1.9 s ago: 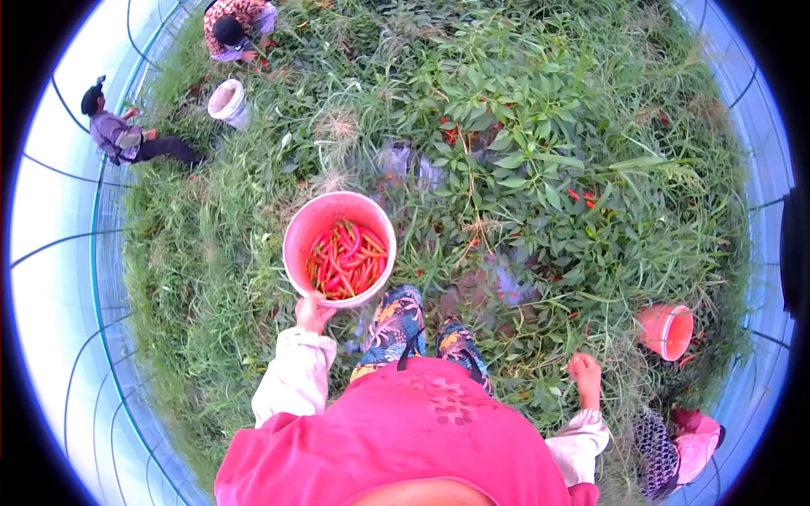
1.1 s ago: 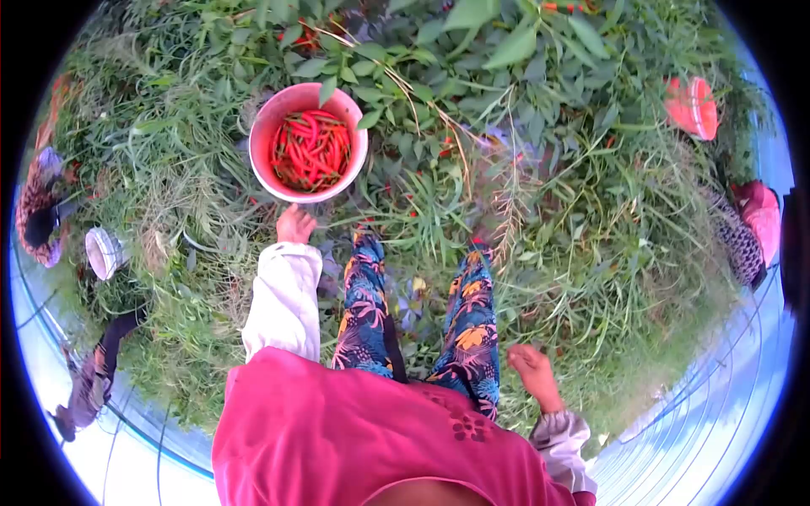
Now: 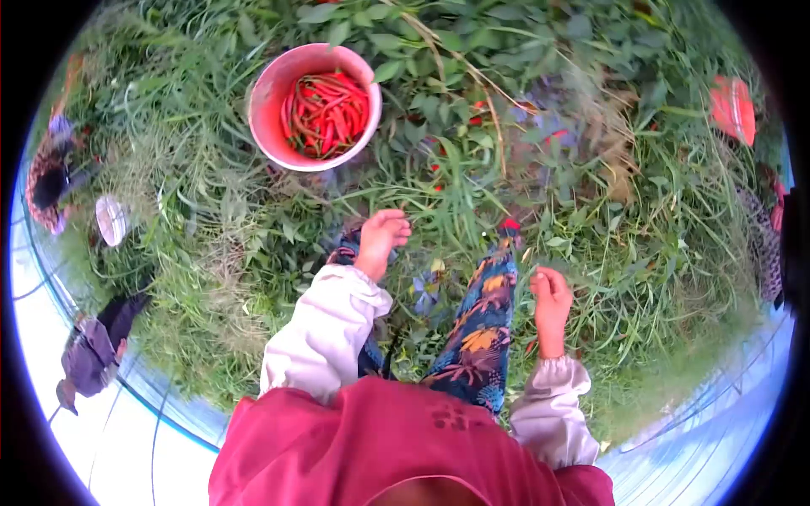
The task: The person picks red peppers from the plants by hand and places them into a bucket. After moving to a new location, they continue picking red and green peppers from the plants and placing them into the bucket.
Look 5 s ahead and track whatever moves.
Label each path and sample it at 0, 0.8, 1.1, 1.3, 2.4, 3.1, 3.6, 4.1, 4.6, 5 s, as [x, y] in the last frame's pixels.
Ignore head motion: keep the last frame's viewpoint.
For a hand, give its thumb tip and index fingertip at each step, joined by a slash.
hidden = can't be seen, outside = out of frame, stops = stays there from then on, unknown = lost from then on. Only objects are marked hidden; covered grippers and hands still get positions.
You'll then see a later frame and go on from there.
leafy pepper plant branch: [471, 145] [436, 179] [470, 219] [483, 224] [468, 227] [481, 235] [478, 225] [480, 226] [477, 228] [474, 237]
handful of curved red peppers: hidden hidden [404, 209] [404, 209] [404, 209] [404, 209] [417, 221] [428, 230] [423, 247] [381, 296]
left hand: [399, 221]/[401, 215] [399, 220]/[402, 216] [384, 211]/[384, 205] [449, 234]/[451, 229] [443, 235]/[448, 228] [459, 266]/[461, 242] [473, 288]/[476, 280] [473, 282]/[477, 275] [468, 273]/[474, 258] [465, 251]/[467, 240]
right hand: [536, 277]/[534, 272] [433, 177]/[438, 166] [472, 207]/[466, 198] [479, 210]/[472, 203] [498, 234]/[495, 230] [488, 243]/[487, 232] [454, 232]/[456, 230] [456, 244]/[460, 243] [441, 249]/[443, 244] [406, 286]/[403, 278]

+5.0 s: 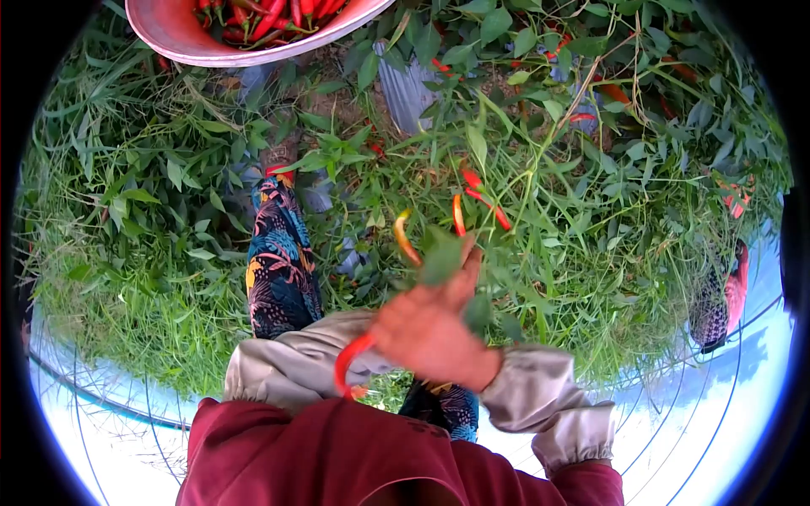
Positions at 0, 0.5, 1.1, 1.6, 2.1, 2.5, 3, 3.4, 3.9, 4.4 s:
leafy pepper plant branch: [487, 240] [482, 245] [485, 231] [464, 226] [467, 214] [467, 214] [486, 230] [492, 225] [463, 217] [467, 219]
handful of curved red peppers: [351, 358] [464, 154] [445, 273] [348, 124] [267, 11] [267, 11] hidden hidden hidden hidden
slender red pepper: [491, 209] [491, 209] [491, 209] [491, 209] [491, 209] [491, 209] [535, 321] [498, 384] [590, 329] [614, 323]
left hand: [485, 274]/[487, 252] [468, 290]/[472, 275] [458, 294]/[466, 267] [455, 267]/[458, 241] [456, 247]/[463, 223] [473, 254]/[472, 231] [482, 258]/[482, 225] [482, 264]/[487, 233] [472, 270]/[491, 248] [488, 271]/[496, 251]
right hand: [394, 339]/[388, 323] [484, 185]/[496, 180] [461, 274]/[455, 247] [538, 126]/[536, 103] [512, 222]/[505, 222] [523, 237]/[518, 227] [518, 268]/[524, 260] [509, 287]/[519, 279] [514, 286]/[525, 280] [519, 296]/[535, 292]

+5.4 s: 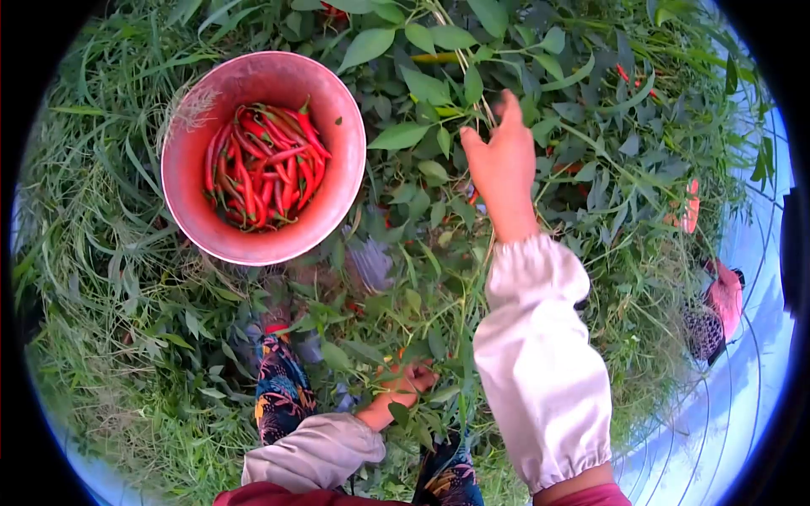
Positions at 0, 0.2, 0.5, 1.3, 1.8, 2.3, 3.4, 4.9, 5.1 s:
leafy pepper plant branch: [424, 344] [426, 345] [421, 336] [432, 358] [431, 373] [426, 341] [442, 326] [437, 327] [434, 326]
long dry plant stalk: [463, 61] [467, 57] [535, 42] [547, 158] stops
bunch of red and green peppers: hidden hidden hidden hidden hidden hidden [489, 250] [441, 382] [493, 226]
left hand: [435, 376]/[429, 369] [436, 375]/[429, 378] [436, 374]/[428, 378] [426, 386]/[429, 354] [436, 397]/[440, 380] [416, 376]/[421, 361] [453, 378]/[429, 341] [454, 379]/[433, 346] [453, 385]/[433, 345]
right hand: [473, 128]/[503, 102] [490, 136]/[499, 127] [599, 183]/[601, 175] [505, 242]/[502, 223] [449, 215]/[451, 187] [451, 267]/[461, 262] [495, 329]/[472, 310] [443, 357]/[443, 350] [483, 236]/[481, 230]

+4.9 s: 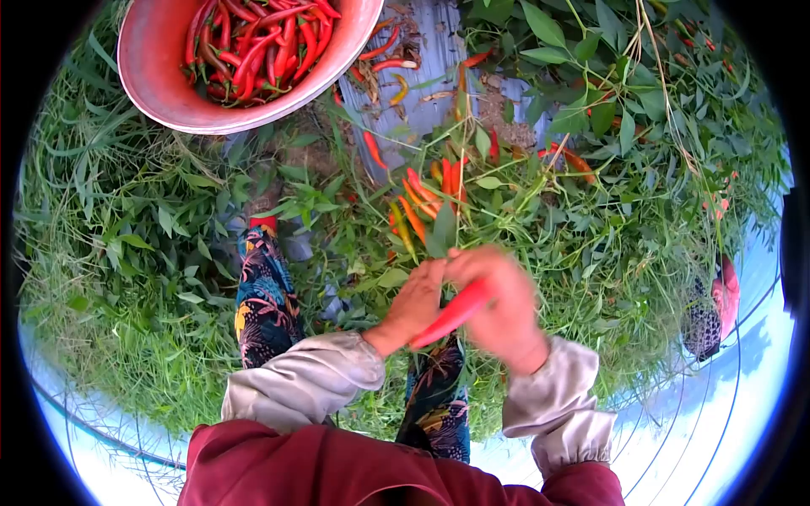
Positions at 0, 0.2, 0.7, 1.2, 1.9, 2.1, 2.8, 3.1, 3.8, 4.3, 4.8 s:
leafy pepper plant branch: [449, 234] [446, 232] [438, 232] [440, 227] [446, 231] [445, 231] [447, 245] [447, 248] [441, 253] [449, 244] [426, 251]
bunch of red and green peppers: [453, 314] [542, 120] [486, 132] [520, 106] [581, 238] [594, 313] [426, 193] [415, 164] [396, 181] [252, 399] [546, 384]
left hand: [461, 302]/[441, 256] [457, 310]/[441, 255] [455, 315]/[440, 261] [452, 311]/[438, 259] [453, 312]/[437, 253] [454, 314]/[438, 258] [451, 318]/[441, 259] [449, 323]/[443, 264] [445, 324]/[444, 267] [449, 330]/[444, 264] [406, 322]/[408, 270]
right hand: [458, 277]/[461, 268] [527, 131]/[525, 122] [471, 136]/[481, 138] [503, 114]/[505, 106] [607, 185]/[588, 191] [646, 282]/[613, 293] [426, 211]/[452, 200] [407, 188]/[443, 181] [398, 210]/[410, 206] [270, 373]/[268, 360] [574, 351]/[563, 352]

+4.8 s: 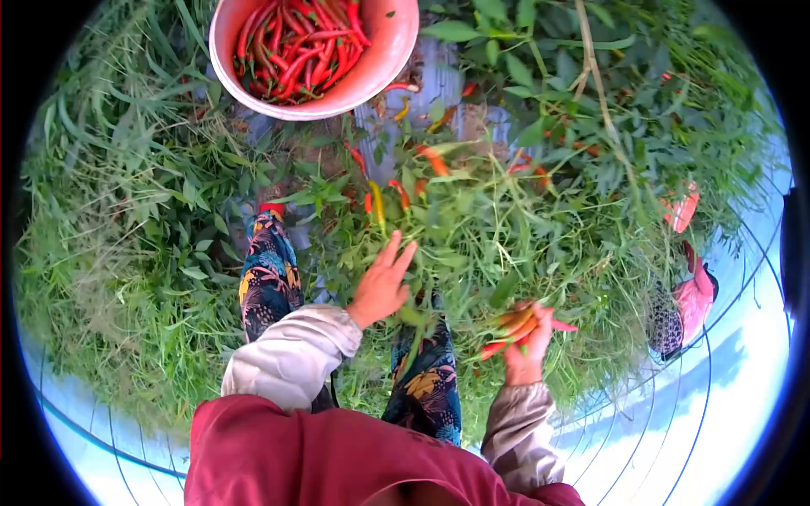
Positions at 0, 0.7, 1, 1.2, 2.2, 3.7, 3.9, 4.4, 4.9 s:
bunch of red and green peppers: [519, 329] [545, 318] [541, 361] [563, 399] [603, 446] [600, 501] [607, 499] outside outside
left hand: [406, 285]/[411, 241] [520, 443]/[524, 403] [540, 470]/[546, 439] outside/[567, 479] outside outside outside outside outside
right hand: [539, 303]/[530, 306] [585, 402]/[595, 390] [600, 442]/[600, 436] [605, 476]/[605, 475] outside outside outside outside outside

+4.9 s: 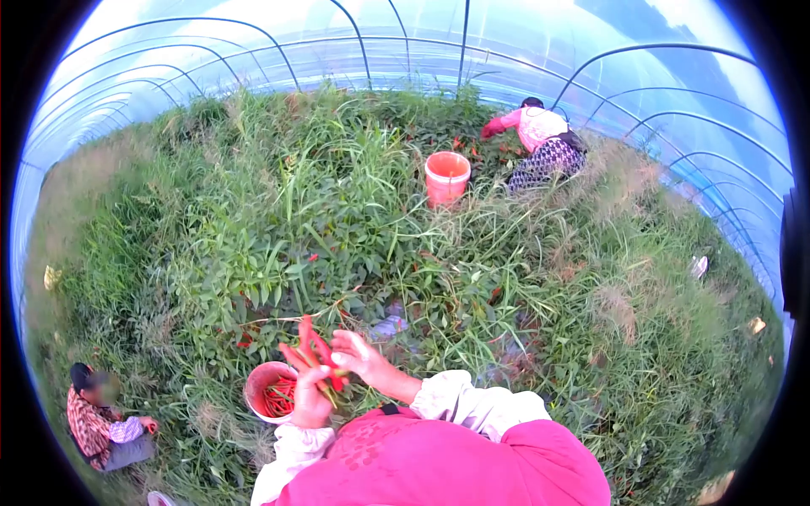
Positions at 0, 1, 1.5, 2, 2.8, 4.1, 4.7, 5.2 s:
bunch of red and green peppers: [314, 359] [271, 406] [253, 408] [265, 410] stops
left hand: [326, 370]/[324, 347] [249, 408]/[254, 398] [218, 413]/[229, 411] [318, 487]/[322, 487] [329, 495]/[336, 494] [321, 487]/[323, 488] [317, 482]/[322, 481] [320, 481]/[324, 481]
right hand: [339, 354]/[338, 329] [369, 341]/[368, 352] [384, 356]/[383, 365] [381, 363]/[384, 373] [364, 371]/[368, 378] [374, 380]/[377, 383] stops

